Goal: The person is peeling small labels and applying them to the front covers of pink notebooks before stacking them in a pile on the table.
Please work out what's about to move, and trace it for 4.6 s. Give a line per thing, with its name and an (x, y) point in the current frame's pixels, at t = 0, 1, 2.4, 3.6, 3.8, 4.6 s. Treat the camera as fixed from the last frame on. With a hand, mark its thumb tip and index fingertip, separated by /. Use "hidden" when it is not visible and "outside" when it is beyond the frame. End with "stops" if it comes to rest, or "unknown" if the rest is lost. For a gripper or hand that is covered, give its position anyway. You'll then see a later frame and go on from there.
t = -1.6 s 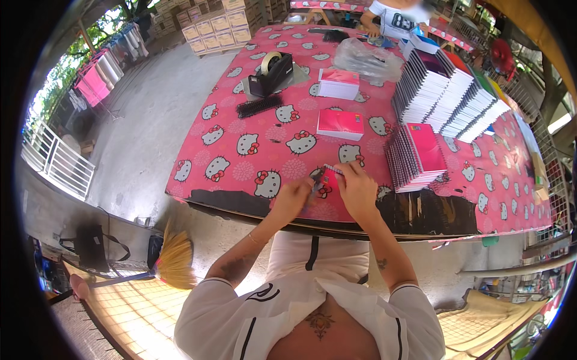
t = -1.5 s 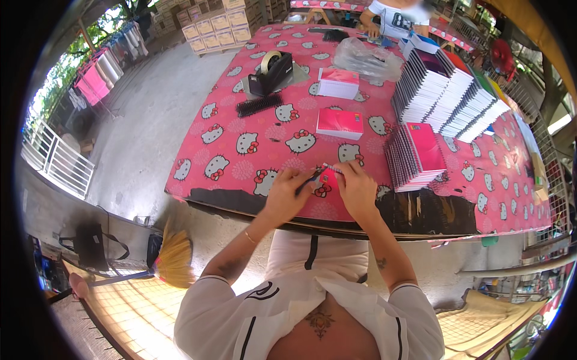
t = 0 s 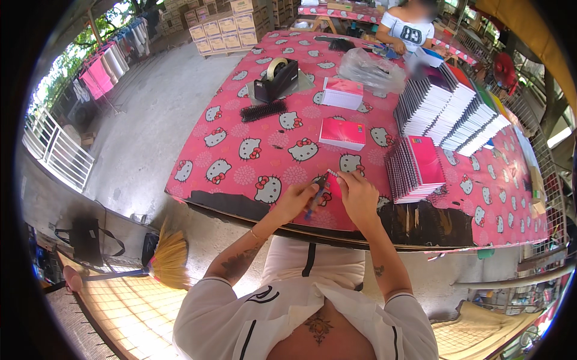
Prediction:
blue-handled pliers: (316, 193) (269, 169) stops
pink spiral notebook: (335, 187) (416, 114) (429, 162) stops
pink spiral notebook: hidden hidden (345, 131) (349, 131) (352, 131) (352, 186)
left hand: (317, 187)/(322, 191) (405, 127)/(399, 100) (338, 146)/(344, 137) (342, 131)/(344, 132) (345, 129)/(346, 128) (339, 144)/(341, 134)
right hand: (340, 180)/(341, 175) (438, 176)/(442, 170) (361, 198)/(363, 186) (356, 147)/(363, 137) (357, 148)/(366, 137) (362, 188)/(365, 183)

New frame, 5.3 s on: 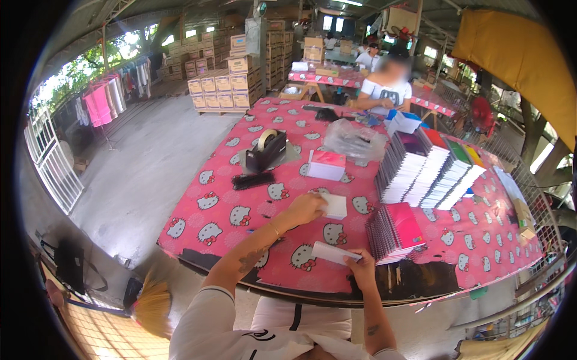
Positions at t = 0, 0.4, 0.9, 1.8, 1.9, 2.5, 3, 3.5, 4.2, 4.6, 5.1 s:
pink spiral notebook: (332, 205) (333, 193) (330, 205) stops
black spiral binding coil: hidden hidden hidden hidden hidden hidden hidden (254, 181) (294, 234) (298, 242) (295, 243)
left hand: (323, 210)/(324, 207) (321, 198)/(323, 192) (335, 212)/(340, 203) (331, 263)/(342, 253) (330, 257)/(339, 244) (319, 258)/(329, 241) (276, 168)/(279, 153) (266, 185)/(262, 182) (303, 242)/(302, 232) (299, 248)/(302, 241) (297, 249)/(300, 244)
right hand: (345, 258)/(347, 253) (345, 260)/(349, 254) (343, 261)/(347, 255) (344, 263)/(347, 251) (341, 265)/(346, 253) (337, 258)/(343, 249) (337, 260)/(340, 253) (334, 262)/(334, 255) stops

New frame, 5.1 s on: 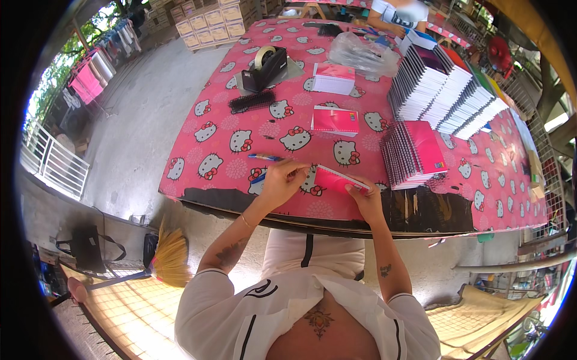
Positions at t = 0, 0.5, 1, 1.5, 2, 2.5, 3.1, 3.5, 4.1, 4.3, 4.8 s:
blue-handled pliers: (264, 166) (264, 166) (264, 166) (264, 166) (264, 166) (264, 166) (264, 166) (264, 166) (274, 165) (274, 164) (307, 184)
pink spiral notebook: (341, 182) (340, 183) (349, 185) (353, 195) (353, 190) (345, 189) (336, 183) (340, 190) (333, 174) (332, 171) (333, 178)
black spiral binding coil: (302, 165) (310, 166) (324, 160) (322, 169) (319, 165) (314, 166) (320, 164) hidden hidden hidden hidden
left hand: (304, 171)/(308, 165) (319, 176)/(321, 159) (337, 198)/(332, 162) (347, 207)/(345, 169) (354, 198)/(355, 167) (351, 211)/(347, 175) (358, 209)/(356, 172) (336, 194)/(339, 177) (273, 169)/(274, 153) (281, 172)/(280, 159) (300, 169)/(315, 176)
right hand: (346, 187)/(346, 176) (347, 187)/(346, 178) (352, 186)/(353, 176) (348, 192)/(349, 182) (351, 193)/(352, 182) (345, 190)/(345, 175) (342, 189)/(347, 167) (337, 198)/(344, 169) (331, 172)/(332, 164) stops

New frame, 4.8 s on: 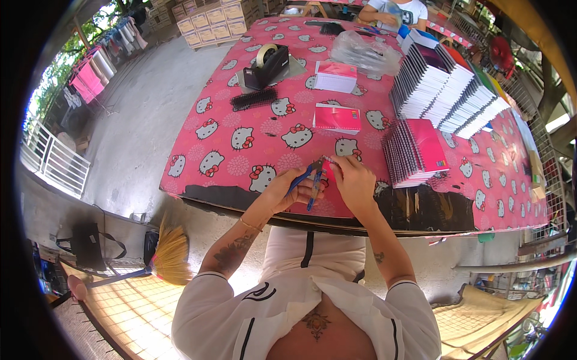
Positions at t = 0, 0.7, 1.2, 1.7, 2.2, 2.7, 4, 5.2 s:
blue-handled pliers: (309, 181) (272, 165) stops
pink spiral notebook: (335, 175) (328, 171) (362, 172) (430, 145) (423, 134) (421, 136) (428, 140) (428, 140)
pink spiral notebook: (337, 118) (337, 118) (337, 118) (337, 118) (337, 118) (337, 118) (350, 167) (343, 176)
left hand: (302, 166)/(317, 174) (316, 164)/(321, 155) (355, 144)/(366, 124) (430, 123)/(428, 115) (419, 102)/(409, 94) (420, 136)/(388, 121) (346, 171)/(343, 142) (311, 164)/(313, 152)
right hand: (335, 166)/(336, 159) (335, 170)/(338, 162) (376, 174)/(377, 161) (447, 152)/(449, 149) (421, 140)/(422, 132) (428, 130)/(426, 122) (353, 174)/(356, 163) (347, 181)/(345, 169)

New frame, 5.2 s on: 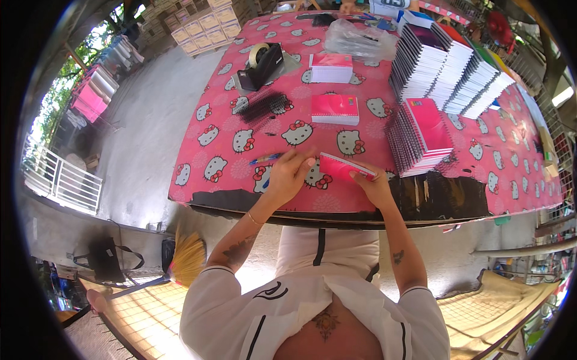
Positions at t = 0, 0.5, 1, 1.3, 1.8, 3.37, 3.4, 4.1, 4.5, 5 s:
pink spiral notebook: (346, 170) (345, 171) (347, 178) (347, 176) (355, 183) (355, 179) (355, 177) (345, 173) (348, 169) (337, 178)
black spiral binding coil: (307, 156) (308, 156) (319, 155) (319, 148) (324, 153) (345, 168) (346, 164) hidden hidden hidden
left hand: (311, 160)/(312, 149) (311, 161)/(310, 153) (340, 169)/(331, 136) (337, 159)/(328, 136) (349, 193)/(338, 154) (362, 195)/(352, 155) (363, 189)/(352, 148) (371, 205)/(371, 164) (358, 196)/(353, 166) (347, 200)/(343, 177)
right hand: (350, 174)/(348, 162) (350, 176)/(347, 163) (351, 178)/(350, 167) (352, 178)/(351, 166) (358, 180)/(358, 167) (350, 180)/(347, 167) (348, 180)/(345, 167) (359, 179)/(355, 172) (342, 187)/(355, 155) (335, 205)/(342, 162)

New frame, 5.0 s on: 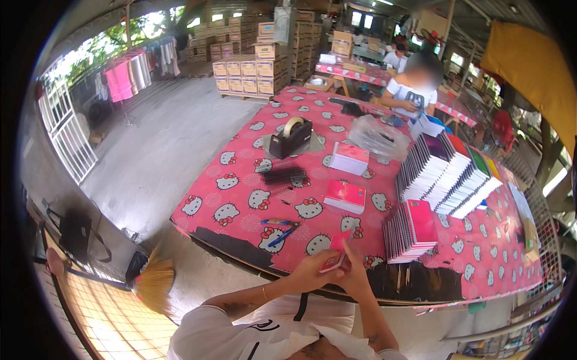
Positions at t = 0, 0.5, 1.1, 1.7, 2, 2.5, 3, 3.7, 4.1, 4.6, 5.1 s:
blue-handled pliers: (283, 229) (283, 229) (273, 223) (321, 244) (319, 238) (299, 232) stops
pink spiral notebook: (336, 253) (336, 252) (336, 242) (335, 238) (334, 239) (334, 243) (421, 199) (418, 216) (414, 215) (416, 219) (416, 214)
left hand: (339, 272)/(339, 253) (330, 248)/(332, 239) (301, 233)/(301, 217) (312, 236)/(322, 241) (318, 245)/(321, 234) (320, 237)/(328, 223) (410, 208)/(413, 195) (425, 197)/(412, 192) (420, 190)/(413, 175) (413, 215)/(392, 197) (421, 198)/(410, 198)
right hand: (327, 275)/(341, 241) (341, 247)/(342, 238) (339, 236)/(341, 229) (336, 232)/(338, 227) (335, 232)/(337, 228) (346, 245)/(348, 235) (435, 234)/(436, 226) (422, 229)/(424, 222) (415, 222)/(417, 214) (427, 215)/(428, 204) (410, 223)/(412, 220)

